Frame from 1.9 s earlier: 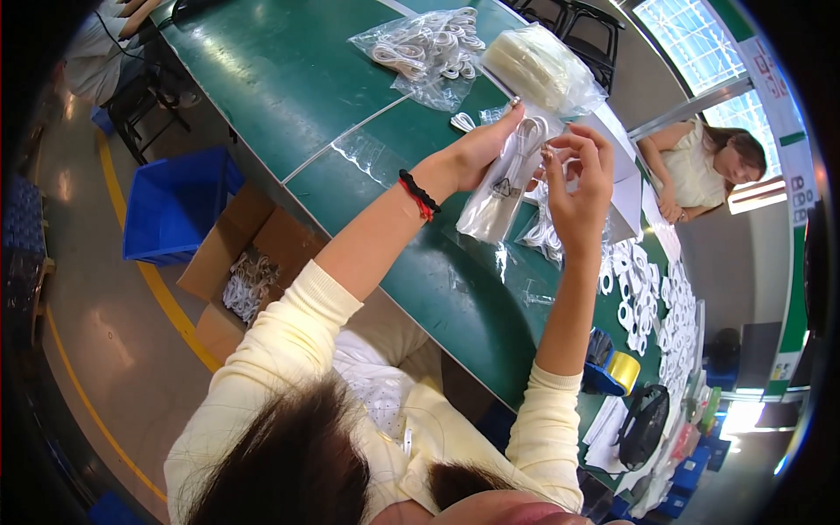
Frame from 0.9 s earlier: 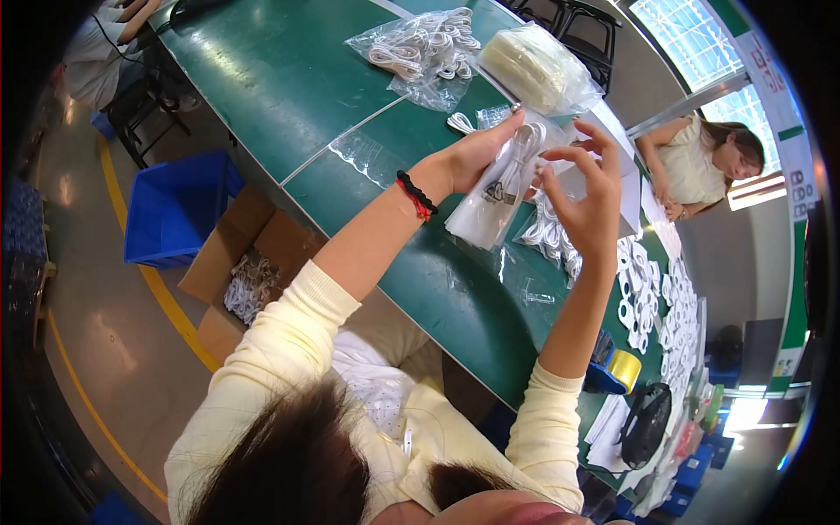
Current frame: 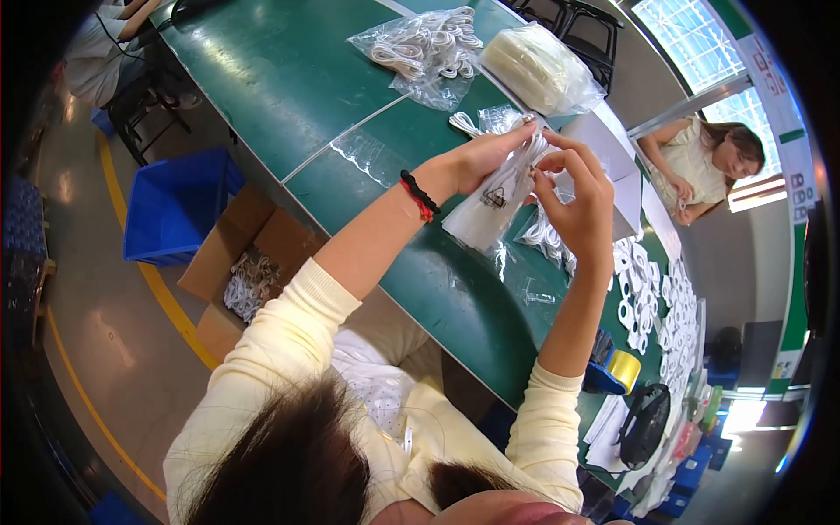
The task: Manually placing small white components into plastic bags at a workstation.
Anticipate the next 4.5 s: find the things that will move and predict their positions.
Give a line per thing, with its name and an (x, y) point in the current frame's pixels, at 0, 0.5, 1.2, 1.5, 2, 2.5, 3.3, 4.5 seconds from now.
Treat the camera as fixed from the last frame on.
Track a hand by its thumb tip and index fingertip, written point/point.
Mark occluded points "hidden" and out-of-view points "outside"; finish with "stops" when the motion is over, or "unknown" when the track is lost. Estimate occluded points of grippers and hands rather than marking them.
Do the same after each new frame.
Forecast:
stack of clear plastic bags: (487, 203) (493, 200) (479, 213) (482, 209) (486, 211) (492, 199) (495, 203) (504, 181)
coiled white cable: (521, 160) (522, 165) (520, 169) (521, 173) (549, 167) (564, 144) (578, 160) (555, 158)
small clear plastic bag: (501, 186) (508, 187) (499, 194) (499, 195) (517, 190) (553, 157) (570, 166) (548, 167)
left hand: (530, 122)/(553, 153) (538, 124)/(549, 146) (527, 121)/(561, 161) (535, 124)/(557, 176) (546, 140)/(560, 178) (544, 162)/(554, 163) (545, 172)/(553, 174) (543, 175)/(548, 158)
right hand: (543, 176)/(549, 166) (535, 167)/(544, 160) (562, 163)/(568, 153) (544, 182)/(547, 174) (563, 174)/(564, 172) (594, 155)/(587, 156) (591, 177)/(597, 169) (576, 160)/(576, 163)

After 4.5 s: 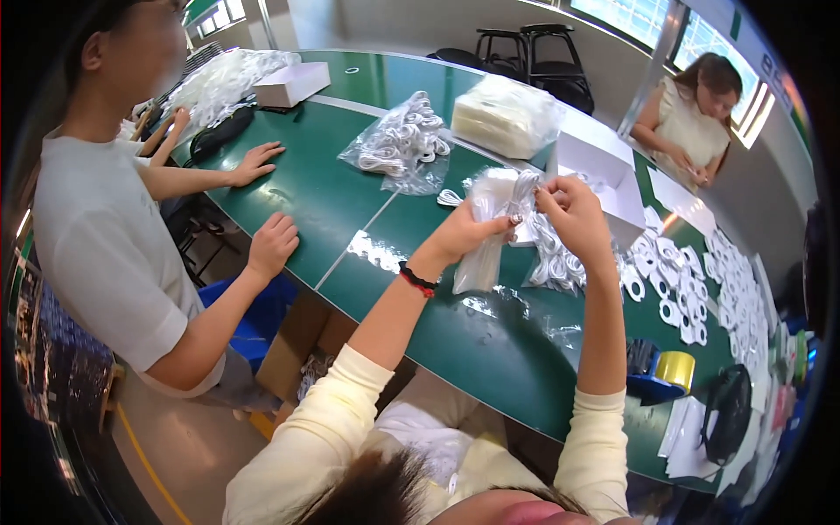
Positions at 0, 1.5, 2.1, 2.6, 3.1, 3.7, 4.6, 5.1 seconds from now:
stack of clear plastic bags: (486, 239) (478, 234) (509, 243) (497, 245) (492, 242) (477, 223) (474, 258) (479, 237)
coiled white cable: (522, 199) (519, 181) (541, 191) (517, 209) (518, 212) (549, 219) hidden hidden
small clear plastic bag: (520, 210) (518, 188) (540, 198) (517, 213) (529, 200) (552, 211) hidden hidden
left hand: (515, 220)/(518, 202) (510, 207)/(499, 171) (522, 189)/(530, 187) (513, 197)/(522, 182) (501, 192)/(512, 186) (460, 175)/(476, 174) (473, 191)/(491, 199) (481, 175)/(498, 186)
right hand: (541, 192)/(546, 195) (525, 191)/(537, 159) (561, 178)/(556, 166) (536, 183)/(533, 170) (563, 172)/(558, 155) (551, 183)/(558, 157) (488, 223)/(492, 209) (506, 196)/(517, 163)

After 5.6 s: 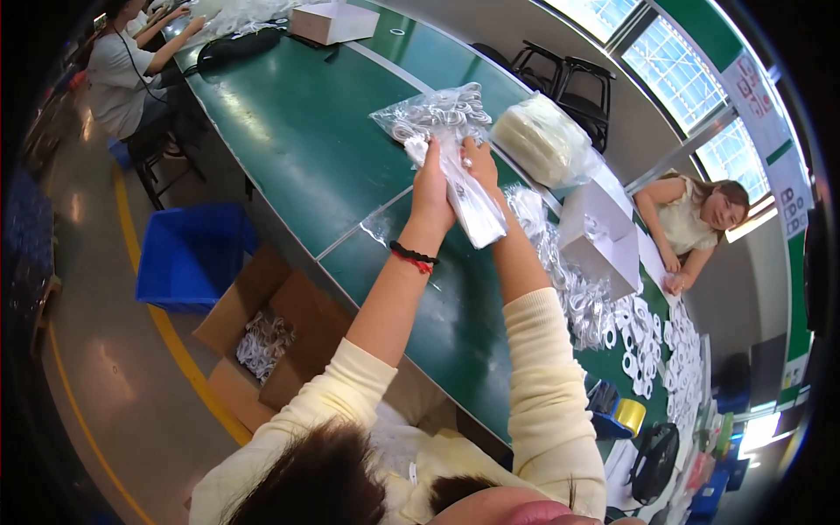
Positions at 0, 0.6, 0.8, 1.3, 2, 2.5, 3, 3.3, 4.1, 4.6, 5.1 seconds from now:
stack of clear plastic bags: (469, 194) (479, 201) (472, 201) (513, 264) (501, 283) (488, 265) (476, 255) (473, 254) (505, 262) (488, 226) (499, 220)
coiled white cable: hidden hidden (482, 150) (602, 217) (548, 238) (547, 216) (557, 214) (505, 242) (557, 268) (569, 262) hidden
small clear plastic bag: hidden hidden hidden hidden (511, 271) (506, 257) (501, 254) (498, 258) (560, 261) (576, 248) hidden
left hand: (433, 137)/(461, 151) (445, 137)/(473, 146) (447, 139)/(475, 148) (540, 204)/(550, 230) (537, 223)/(548, 240) (512, 203)/(526, 213) (502, 194)/(509, 200) (505, 190)/(508, 195) (534, 233)/(538, 214) (496, 177)/(511, 180) (497, 168)/(519, 169)
right hand: (451, 161)/(463, 152) (475, 141)/(486, 149) (488, 146)/(488, 156) (626, 216)/(621, 201) (571, 233)/(578, 212) (531, 244)/(538, 236) (533, 237)/(540, 235) (532, 234)/(540, 230) (584, 244)/(587, 235) (591, 220)/(589, 218) (525, 228)/(526, 211)

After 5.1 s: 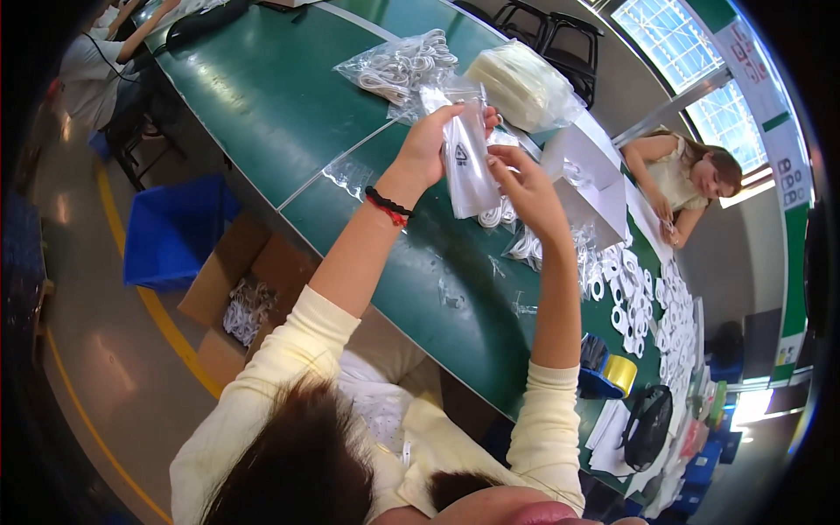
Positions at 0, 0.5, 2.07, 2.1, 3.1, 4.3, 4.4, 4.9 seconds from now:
stack of clear plastic bags: (466, 160) (462, 183) (436, 144) (438, 145) (474, 193) (474, 223) (476, 223) (482, 213)
coiled white cable: hidden hidden (482, 99) (491, 94) (552, 139) (529, 184) (534, 187) (540, 195)
left hand: (461, 107)/(486, 108) (478, 111)/(497, 125) (426, 87)/(448, 92) (432, 88)/(454, 94) (495, 126)/(518, 146) (516, 165)/(527, 178) (520, 168)/(528, 181) (519, 171)/(521, 162)
right hand: (493, 167)/(495, 150) (480, 148)/(482, 128) (482, 101)/(487, 100) (495, 97)/(496, 95) (583, 121)/(557, 108) (514, 190)/(522, 178) (519, 193)/(526, 180) (523, 201)/(524, 187)

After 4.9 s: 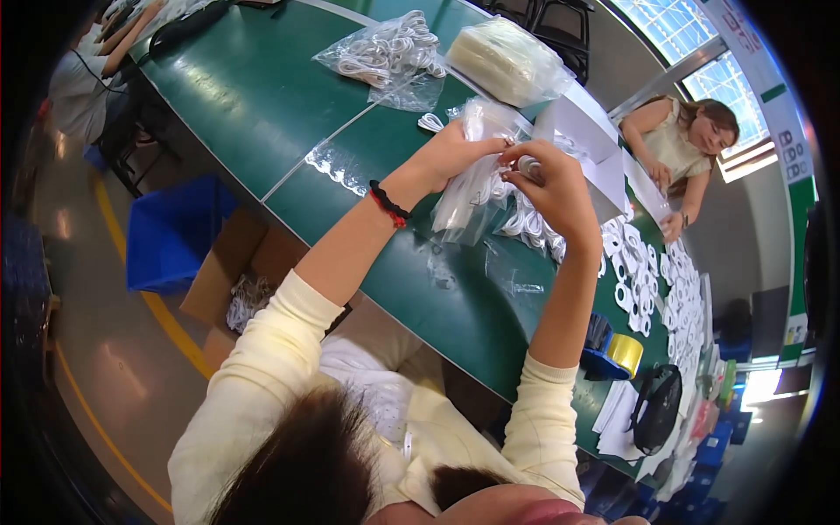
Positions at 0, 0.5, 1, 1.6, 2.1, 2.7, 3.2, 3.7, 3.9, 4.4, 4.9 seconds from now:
stack of clear plastic bags: (469, 190) (465, 165) (463, 197) (464, 191) (464, 187) (458, 206) (455, 214) (469, 195) (472, 199) (469, 188) (477, 183)
coiled white cable: (528, 168) (526, 169) (550, 178) (575, 172) (573, 142) (552, 172) (547, 180) (540, 198) (530, 193) (490, 184) (495, 175)
small clear plastic bag: (488, 203) (478, 199) (480, 198) (487, 188) (497, 182) (502, 198) (500, 208) (493, 213) (494, 217) (480, 197) (491, 192)
left hand: (504, 144)/(507, 135) (501, 132)/(499, 115) (519, 150)/(513, 162) (509, 146)/(514, 146) (508, 146)/(512, 144) (515, 180)/(514, 181) (518, 190)/(516, 192) (521, 168)/(518, 159) (527, 182)/(525, 163) (498, 147)/(505, 136) (499, 135)/(503, 123)
right hand: (510, 176)/(510, 160) (504, 170)/(511, 165) (522, 184)/(528, 179) (563, 154)/(559, 128) (580, 148)/(576, 124) (556, 159)/(564, 148) (566, 154)/(553, 161) (576, 143)/(556, 176) (566, 133)/(549, 157) (533, 131)/(553, 118) (510, 147)/(530, 135)

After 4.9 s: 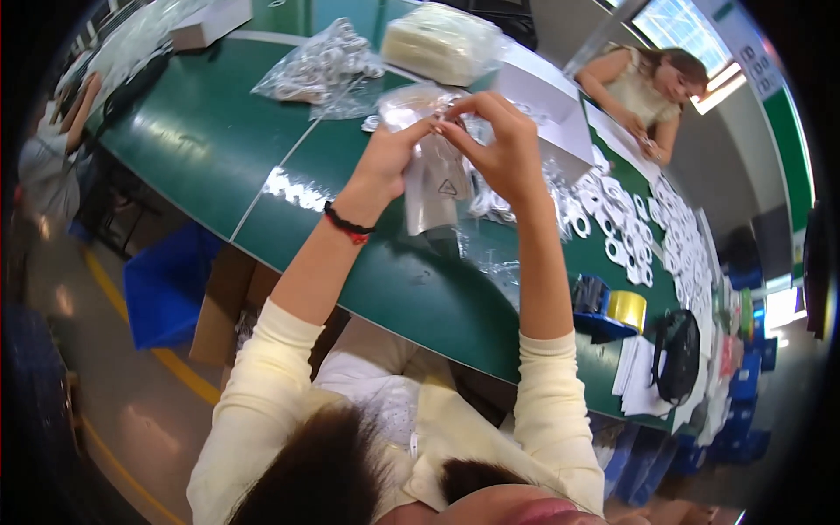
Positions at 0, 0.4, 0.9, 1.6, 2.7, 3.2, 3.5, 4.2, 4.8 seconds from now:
stack of clear plastic bags: (427, 173) (416, 157) (386, 143) (410, 183) (344, 119) (400, 155) (412, 178) (420, 198) (401, 189)
coiled white cable: (446, 160) (450, 159) (477, 155) hidden hidden hidden hidden hidden hidden
small clear plastic bag: (446, 177) (448, 169) (478, 159) hidden hidden hidden hidden hidden hidden
coiled white cable: (371, 125) (371, 125) (371, 125) (371, 125) (404, 110) (482, 74) (451, 111) (451, 128) (422, 143)
left hand: (435, 119)/(438, 106) (423, 101)/(429, 92) (365, 87)/(391, 87) (424, 104)/(442, 123) (275, 84)/(312, 70) (389, 79)/(423, 97) (418, 98)/(449, 121) (436, 118)/(464, 144) (406, 107)/(434, 121)
right hand: (444, 129)/(463, 111) (455, 147)/(465, 131) (490, 113)/(500, 88) (426, 155)/(432, 136) (400, 117)/(400, 114) (513, 68)/(497, 76) (486, 97)/(479, 92) (464, 111)/(465, 99) (426, 136)/(434, 122)

